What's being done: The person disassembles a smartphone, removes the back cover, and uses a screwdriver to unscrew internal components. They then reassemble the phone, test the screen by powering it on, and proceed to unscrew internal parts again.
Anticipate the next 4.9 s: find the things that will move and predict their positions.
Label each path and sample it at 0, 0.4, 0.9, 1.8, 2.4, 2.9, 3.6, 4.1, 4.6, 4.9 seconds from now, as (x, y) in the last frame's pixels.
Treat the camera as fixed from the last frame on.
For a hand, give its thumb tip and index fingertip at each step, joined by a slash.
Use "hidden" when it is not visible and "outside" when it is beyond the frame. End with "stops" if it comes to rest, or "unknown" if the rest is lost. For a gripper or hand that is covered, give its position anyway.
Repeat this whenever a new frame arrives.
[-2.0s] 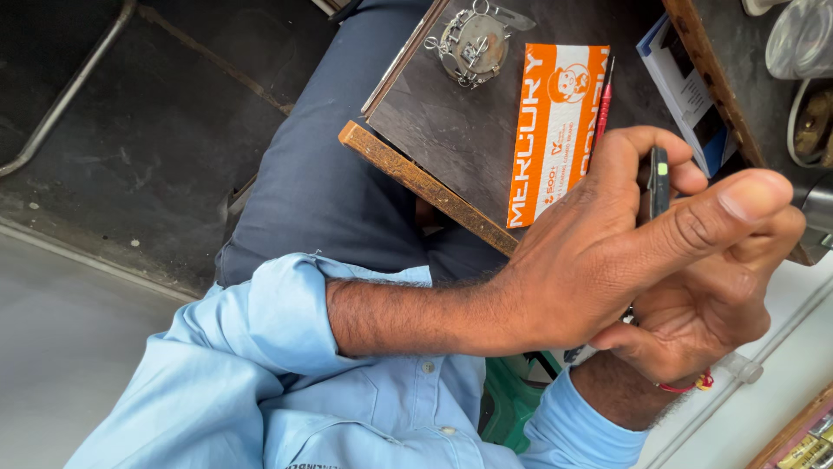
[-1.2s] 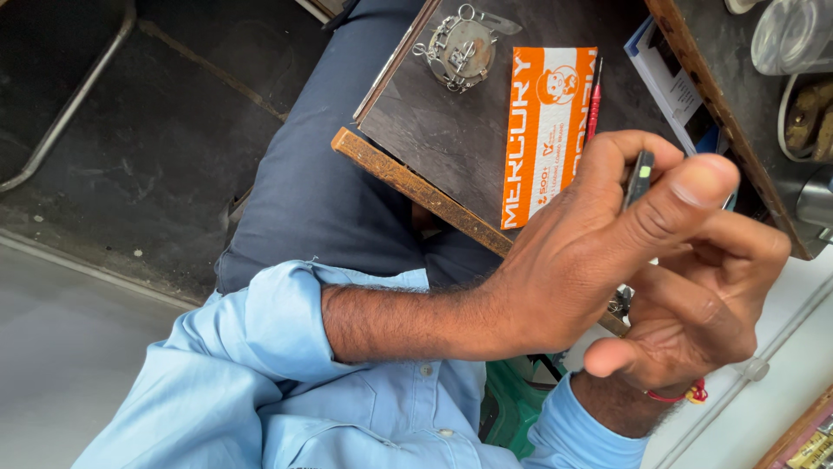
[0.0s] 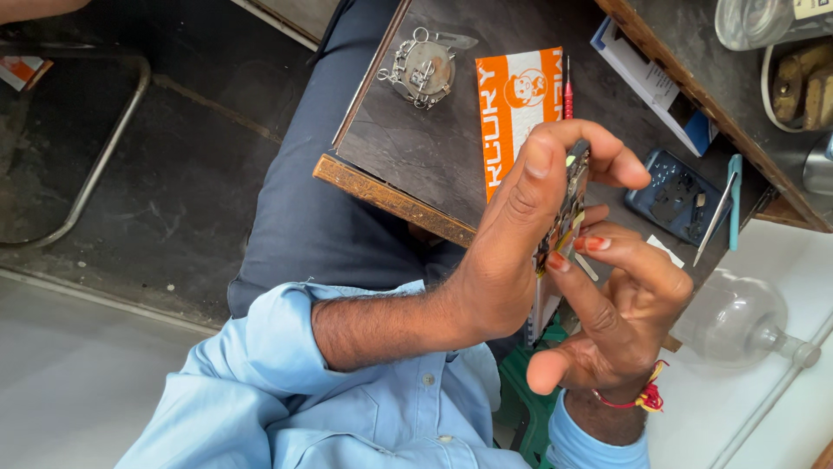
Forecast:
smartphone with back cover removed: (558, 234) (564, 236) (562, 239) (565, 217) (552, 238) (547, 242) (546, 248) (519, 215) (589, 197) (560, 207)
left hand: (531, 153)/(610, 175) (537, 157)/(614, 181) (530, 173)/(612, 182) (541, 167)/(605, 181) (527, 152)/(608, 187) (517, 145)/(607, 195) (502, 131)/(603, 189) (425, 69)/(562, 103) (579, 166)/(590, 148) (515, 111)/(583, 160)
right hand: (536, 390)/(557, 261) (576, 369)/(576, 260) (565, 262)/(602, 178) (544, 255)/(583, 171) (560, 246)/(597, 174) (574, 248)/(597, 178) (563, 237)/(592, 179) (475, 300)/(582, 227) (655, 298)/(563, 218) (579, 320)/(553, 237)

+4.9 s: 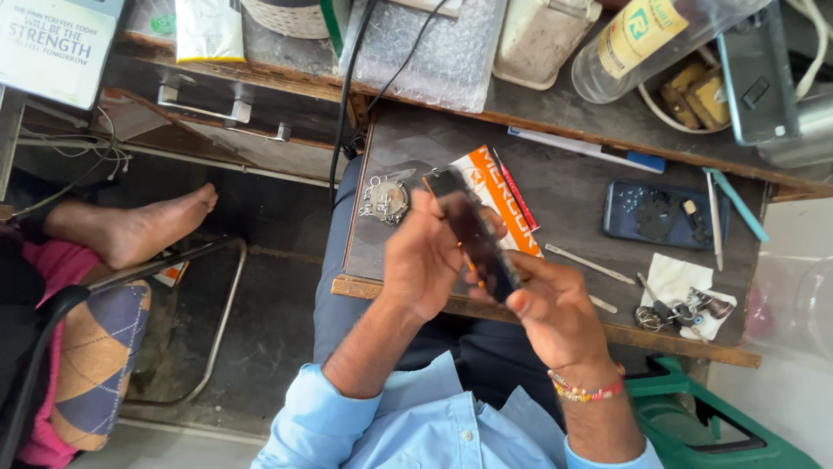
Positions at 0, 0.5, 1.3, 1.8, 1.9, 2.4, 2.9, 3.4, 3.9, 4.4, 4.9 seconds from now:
smartphone with back cover removed: (471, 234) (451, 265) (411, 278) (388, 287) (391, 287) (393, 259) (441, 244) (457, 250) (448, 262) (455, 254) (458, 259)
flat metal pry tool: (600, 302) (600, 302) (600, 302) (600, 302) (600, 302) (600, 302) (600, 302) (600, 302) (600, 302) (563, 277) (602, 258)
left hand: (413, 196)/(473, 202) (370, 191)/(481, 194) (307, 217)/(430, 211) (293, 239)/(413, 227) (297, 238)/(415, 224) (308, 210)/(404, 197) (391, 208)/(445, 199) (433, 215)/(466, 225) (436, 229)/(448, 235) (445, 218)/(456, 225) (449, 222)/(458, 231)
right hand: (512, 300)/(489, 256) (459, 329)/(494, 274) (417, 335)/(453, 288) (384, 350)/(409, 267) (383, 347)/(407, 264) (396, 337)/(416, 257) (480, 313)/(456, 254) (500, 315)/(474, 266) (581, 265)/(582, 256) (566, 287)/(575, 285) (600, 268)/(604, 244)

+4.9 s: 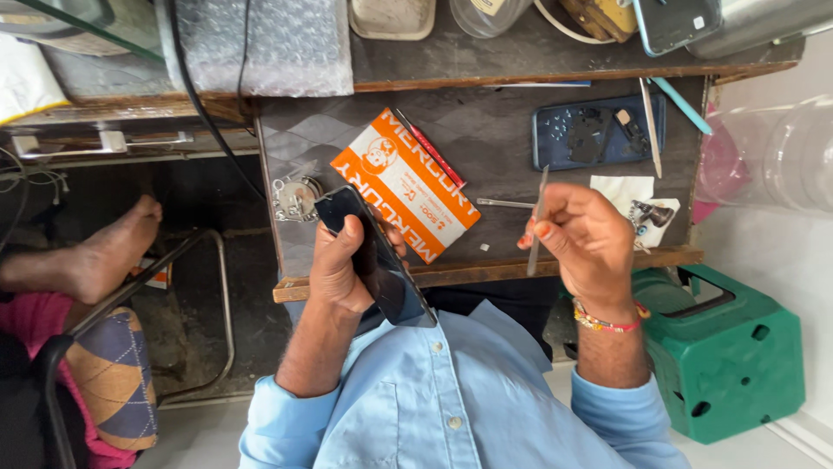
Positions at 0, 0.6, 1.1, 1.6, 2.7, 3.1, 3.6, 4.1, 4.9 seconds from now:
smartphone with back cover removed: (375, 257) (383, 285) (382, 287) (383, 287) (384, 287) (386, 286) (386, 283) (387, 284) (381, 287)
flat metal pry tool: (538, 221) (594, 292) (495, 248) (492, 271) (494, 268) (494, 267) (495, 262) (488, 263) (479, 264)
left hand: (350, 222)/(372, 218) (360, 248)/(389, 241) (362, 257)/(392, 249) (363, 257)/(392, 248) (369, 257)/(394, 246) (372, 255)/(395, 243) (375, 251)/(396, 238) (381, 248)/(402, 235) (373, 249)/(394, 234)
right hand: (542, 227)/(544, 194) (577, 288)/(567, 280) (490, 258)/(492, 241) (460, 277)/(476, 259) (455, 270)/(473, 255) (455, 268)/(472, 253) (455, 265)/(473, 250) (457, 263)/(480, 248) (449, 263)/(469, 245)

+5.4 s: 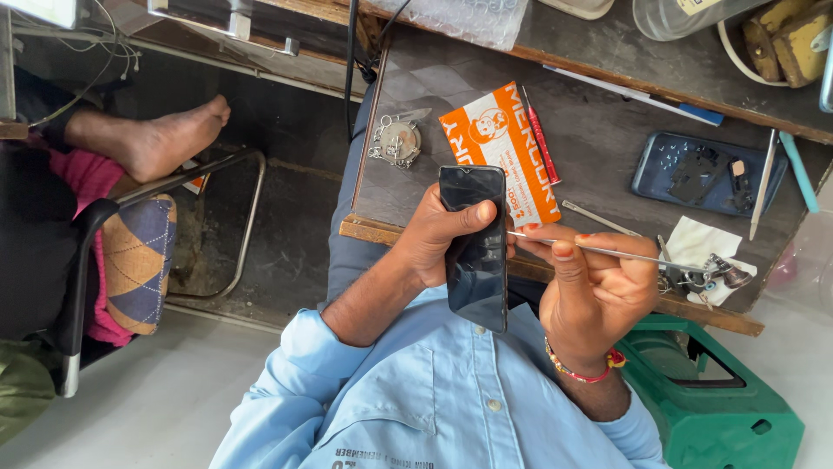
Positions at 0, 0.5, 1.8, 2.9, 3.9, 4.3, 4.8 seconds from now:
smartphone with back cover removed: (475, 248) (475, 246) (464, 210) (455, 213) (448, 221) (444, 216) (447, 197)
flat metal pry tool: (609, 253) (611, 253) (591, 261) (577, 267) stops
left hand: (488, 206)/(503, 196) (489, 205)/(504, 195) (399, 123)/(477, 134) (381, 130)/(481, 150) (376, 138)/(460, 150) (367, 131)/(458, 150) (365, 121)/(451, 137)
right hand: (566, 244)/(591, 233) (568, 245)/(594, 234) (597, 284)/(599, 273) outside (430, 201)/(441, 203) (440, 175)/(447, 174) (440, 176)/(444, 168)

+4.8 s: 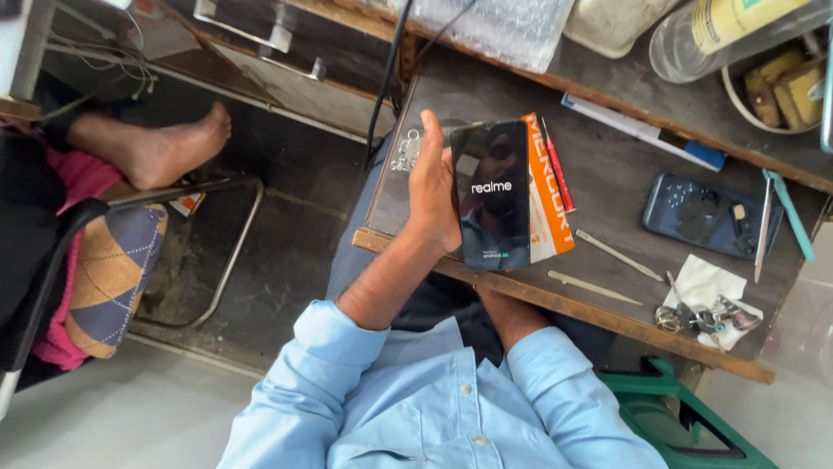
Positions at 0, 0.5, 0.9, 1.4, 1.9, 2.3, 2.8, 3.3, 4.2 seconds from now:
smartphone with back cover removed: (492, 195) (493, 198) (492, 199) (494, 200) (496, 203) (501, 205) (558, 167) (609, 131) (646, 121)
left hand: (425, 119)/(502, 140) (430, 122)/(510, 142) (430, 124)/(504, 142) (431, 126)/(504, 146) (433, 125)/(508, 148) (437, 119)/(518, 143) (497, 34)/(603, 97) outside/(690, 44) (624, 42)/(676, 55)
right hand: (460, 204)/(464, 199) (463, 205)/(468, 192) (465, 206)/(471, 186) (470, 206)/(475, 183) (457, 227)/(461, 210) (485, 329)/(485, 315) (518, 317)/(538, 301) (725, 161)/(604, 153) (733, 125)/(589, 119)

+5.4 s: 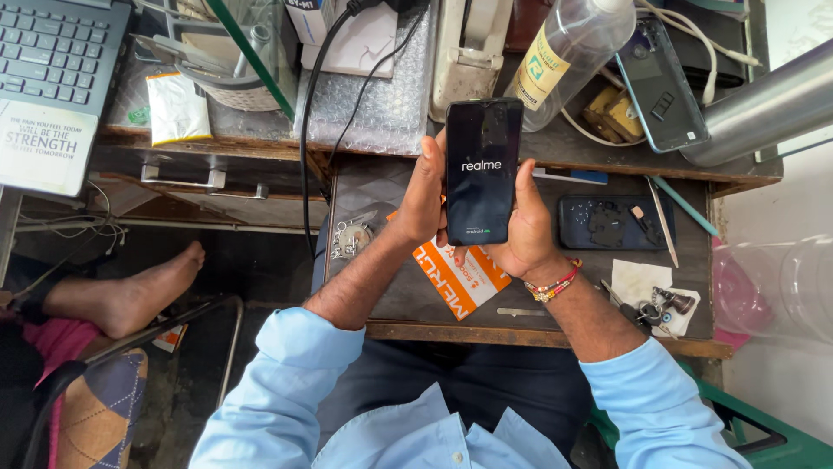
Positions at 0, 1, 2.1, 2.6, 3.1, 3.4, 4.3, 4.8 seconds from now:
smartphone with back cover removed: (482, 172) (488, 170) (475, 184) (471, 187) (467, 189) (465, 192) (500, 173) (493, 177)
left hand: (423, 141)/(483, 118) (430, 139)/(488, 120) (443, 127)/(449, 136) (436, 127)/(431, 155) (439, 131)/(428, 158) (489, 166)/(431, 147) (413, 128)/(418, 157) (426, 136)/(430, 175)
right hand: (538, 160)/(453, 178) (543, 157)/(456, 169) (530, 170)/(446, 190) (527, 174)/(441, 196) (522, 177)/(441, 192) (517, 185)/(445, 191) (556, 164)/(458, 193) (551, 165)/(456, 180)

